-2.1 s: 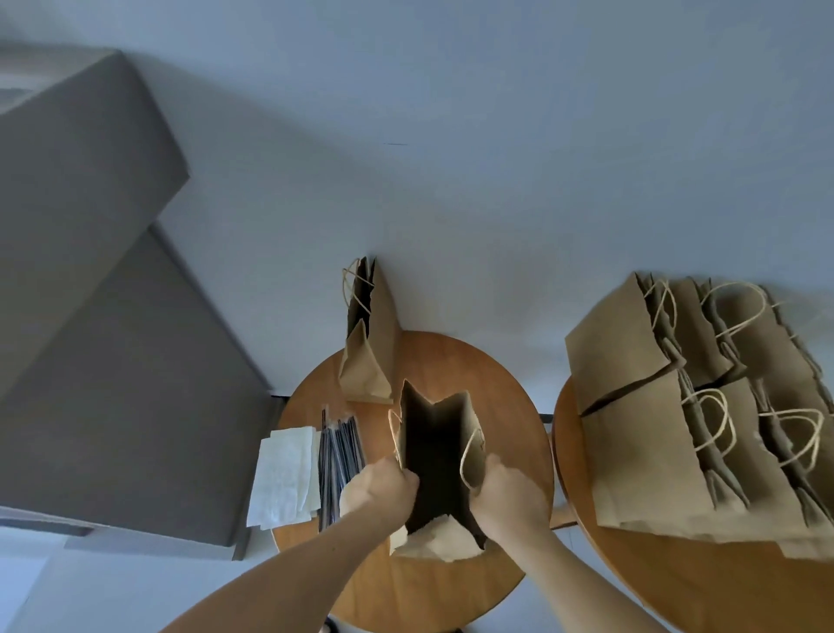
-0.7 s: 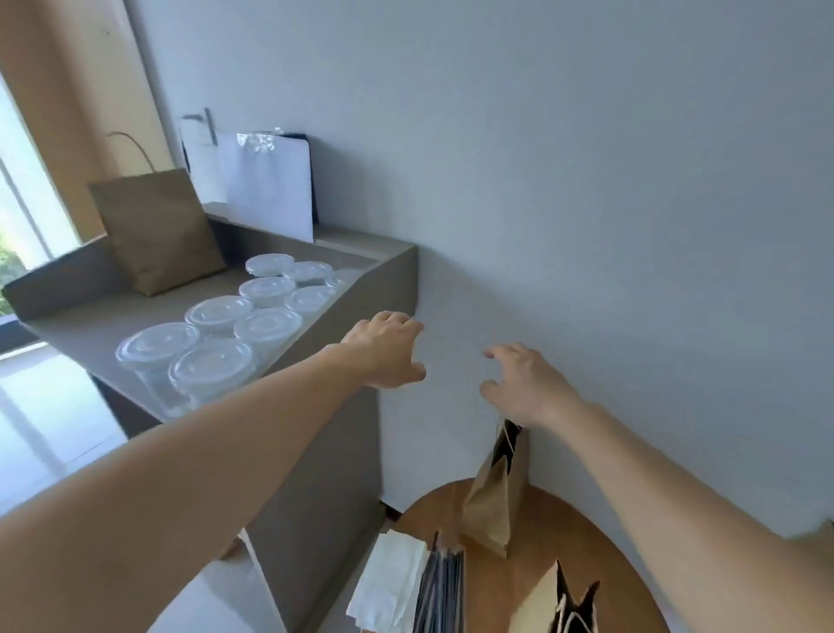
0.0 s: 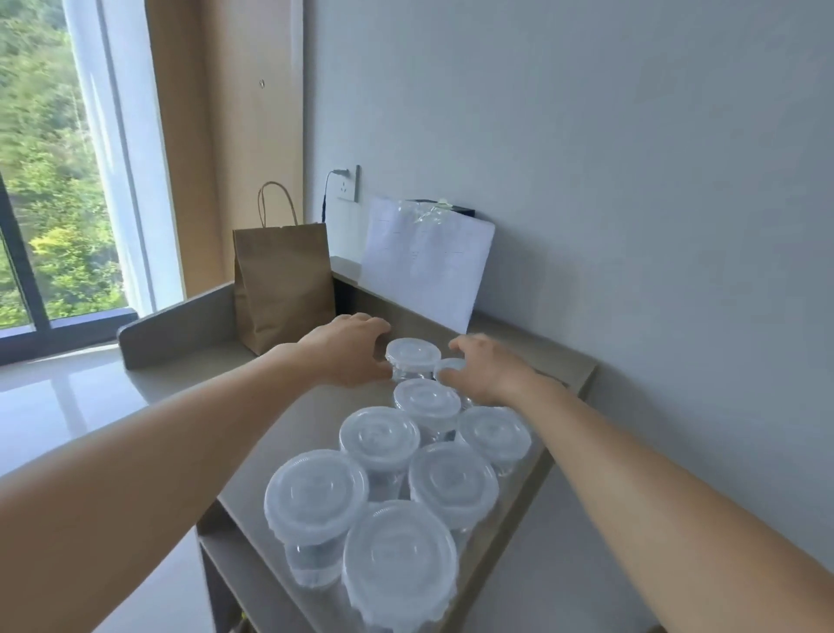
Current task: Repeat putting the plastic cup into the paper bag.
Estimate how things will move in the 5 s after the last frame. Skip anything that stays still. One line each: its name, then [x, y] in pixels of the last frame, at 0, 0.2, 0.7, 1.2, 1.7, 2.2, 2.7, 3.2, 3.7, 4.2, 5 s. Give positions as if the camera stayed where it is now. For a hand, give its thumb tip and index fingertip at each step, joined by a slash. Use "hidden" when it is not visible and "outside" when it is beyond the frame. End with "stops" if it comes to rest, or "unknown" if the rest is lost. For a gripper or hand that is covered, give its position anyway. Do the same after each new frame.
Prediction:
clear lidded plastic cup: [413, 359] [413, 359] [402, 369] [552, 313] outside outside outside outside outside outside outside
left hand: [393, 363]/[387, 322] [362, 361]/[363, 321] [337, 368]/[341, 331] [471, 334]/[470, 289] outside outside outside outside outside outside outside
right hand: [439, 373]/[451, 350] [397, 367]/[417, 341] [385, 372]/[406, 328] [533, 302]/[568, 245] outside outside outside outside outside outside outside

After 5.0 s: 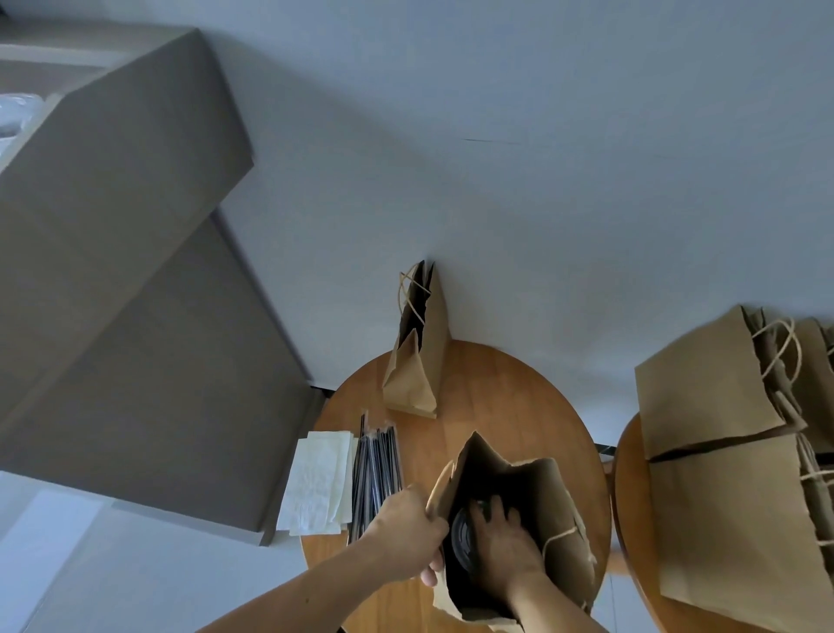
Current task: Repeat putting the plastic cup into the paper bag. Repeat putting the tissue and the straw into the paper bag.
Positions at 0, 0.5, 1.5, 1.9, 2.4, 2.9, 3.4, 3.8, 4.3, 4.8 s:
brown paper bag with handles: [511, 535] [488, 535] [500, 513] [500, 513] [500, 513] [500, 513] [500, 513] [500, 513] [500, 513] [485, 544]
clear lidded plastic cup: [467, 538] [500, 561] [500, 561] [500, 561] [500, 561] [500, 561] [500, 561] [500, 561] [500, 561] hidden
white tissue: [317, 483] [317, 483] [317, 483] [315, 472] [328, 463] [333, 458] [329, 415] [354, 393] [484, 391] [512, 404]
wrapped black straw: hidden hidden hidden hidden hidden [399, 486] [347, 420] [357, 399] [476, 388] [509, 403]
left hand: [435, 522]/[436, 519] [464, 548]/[446, 541] [288, 455]/[291, 449] [292, 454]/[294, 444] [317, 446]/[319, 455] [325, 454]/[327, 453] [320, 424]/[331, 424] [360, 384]/[363, 386] [475, 379]/[478, 366] [489, 534]/[470, 530]
right hand: [469, 553]/[468, 497] [497, 507]/[504, 498] [318, 479]/[330, 489] [323, 481]/[326, 485] [363, 457]/[362, 466] [398, 497]/[403, 489] [348, 455]/[340, 446] [356, 428]/[370, 415] [467, 395]/[475, 380] [507, 420]/[510, 410]

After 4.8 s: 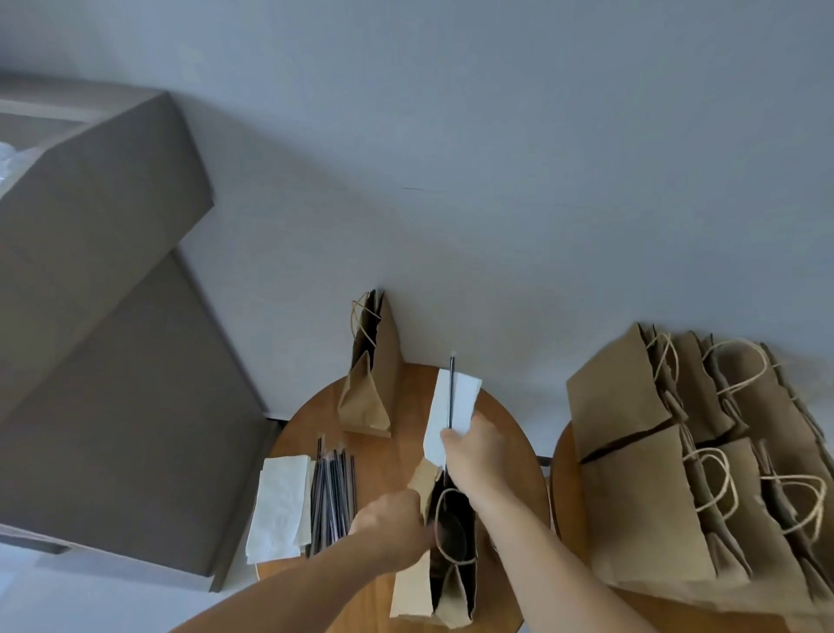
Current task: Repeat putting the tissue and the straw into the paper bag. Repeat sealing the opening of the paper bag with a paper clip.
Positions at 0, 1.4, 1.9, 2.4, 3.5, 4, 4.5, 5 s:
brown paper bag with handles: [437, 548] [462, 536] [438, 539] [440, 531] [443, 488] [446, 489] [450, 489] [437, 493]
white tissue: [451, 411] [426, 546] [448, 538] hidden hidden hidden hidden hidden
wrapped black straw: [450, 411] [431, 505] hidden hidden hidden hidden hidden hidden
left hand: [435, 529]/[418, 529] [399, 515]/[399, 531] [432, 540]/[423, 504] [455, 549]/[447, 553] [418, 458]/[417, 463] [417, 455]/[420, 453] [419, 459]/[423, 455] [419, 459]/[421, 460]
right hand: [447, 426]/[451, 418] [435, 511]/[445, 490] [507, 471]/[510, 492] [465, 528]/[440, 519] [509, 443]/[511, 440] [509, 536]/[508, 535] [507, 530]/[507, 528] [458, 487]/[453, 481]

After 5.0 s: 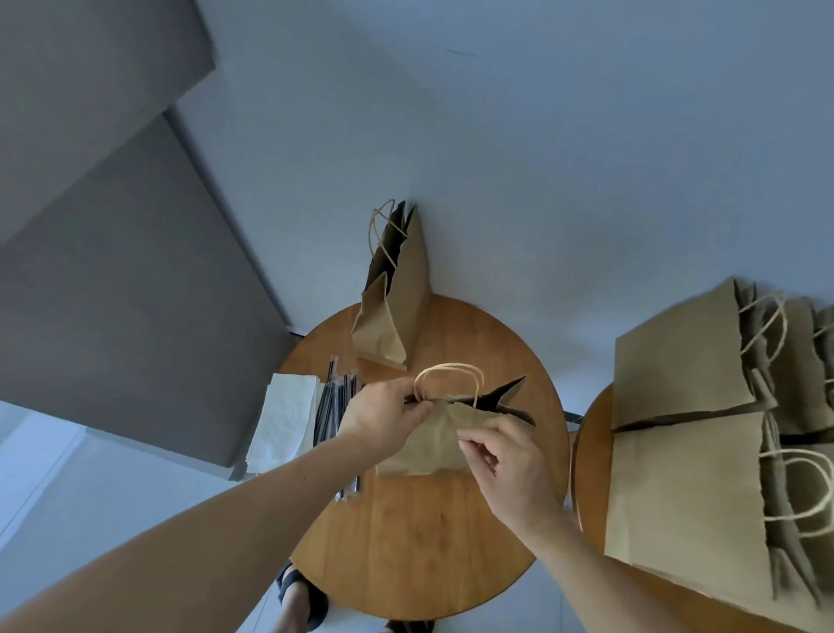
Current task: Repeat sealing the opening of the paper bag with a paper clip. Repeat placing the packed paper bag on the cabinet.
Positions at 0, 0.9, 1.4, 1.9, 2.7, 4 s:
brown paper bag with handles: [446, 437] [439, 438] [440, 438] [440, 439] [438, 440] [359, 368]
yellow paper clip: [460, 435] hidden hidden hidden hidden [306, 294]
left hand: [426, 402]/[429, 403] [423, 399]/[429, 401] [424, 399]/[433, 398] [422, 400]/[432, 401] [424, 407]/[429, 402] [202, 347]/[215, 360]
right hand: [466, 441]/[462, 432] [434, 385]/[427, 378] [437, 382]/[434, 376] [434, 384]/[430, 384] [437, 395]/[441, 389] [446, 307]/[453, 325]

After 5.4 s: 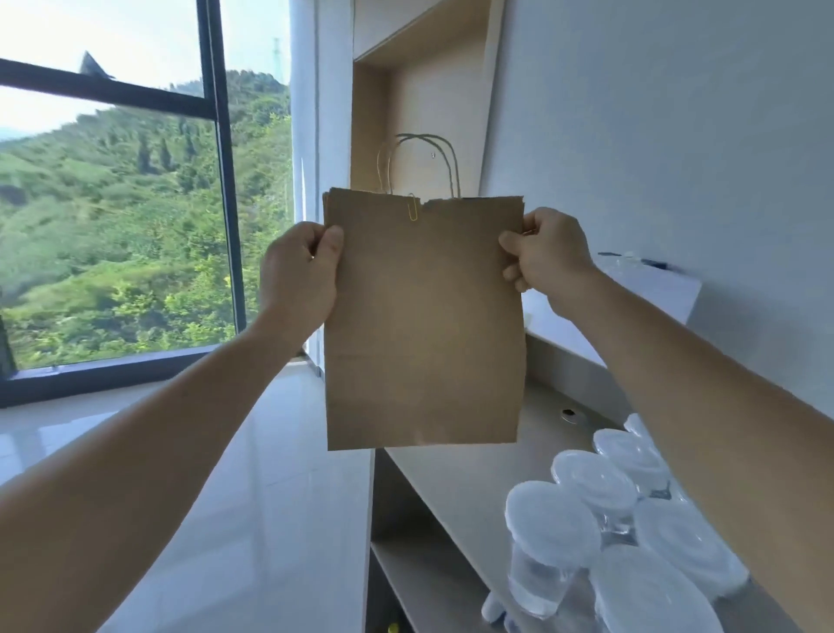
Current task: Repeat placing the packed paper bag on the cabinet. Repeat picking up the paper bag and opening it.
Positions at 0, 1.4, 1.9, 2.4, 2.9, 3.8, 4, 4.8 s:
brown paper bag with handles: [425, 320] [391, 342] [407, 341] stops
left hand: [331, 225]/[336, 247] [354, 301]/[345, 311] [386, 320]/[399, 275] [646, 412]/[650, 351] outside outside outside outside
right hand: [507, 238]/[510, 240] [432, 284]/[426, 280] [432, 304]/[449, 279] [671, 426]/[713, 381] outside outside outside outside

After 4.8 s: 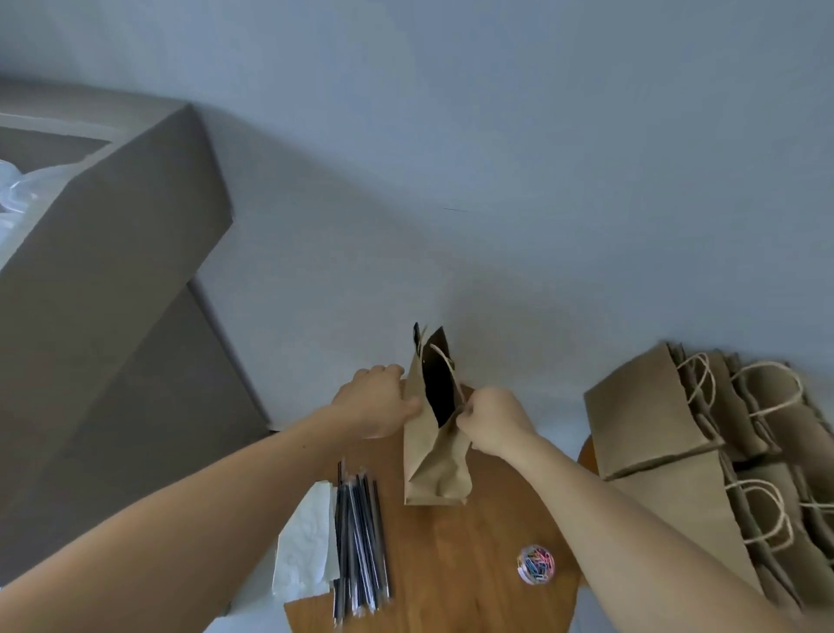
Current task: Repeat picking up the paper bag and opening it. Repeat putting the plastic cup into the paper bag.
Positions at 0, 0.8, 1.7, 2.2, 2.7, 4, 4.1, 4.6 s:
brown paper bag with handles: [437, 424] [474, 563] [512, 600] outside outside hidden hidden hidden
left hand: [420, 394]/[402, 375] [465, 568]/[455, 570] [461, 567]/[433, 554] [438, 523]/[420, 449] [267, 349]/[235, 268] outside outside outside
right hand: [468, 416]/[473, 433] [497, 564]/[519, 559] [516, 571]/[526, 540] [537, 525]/[520, 461] [375, 364]/[365, 296] outside outside outside

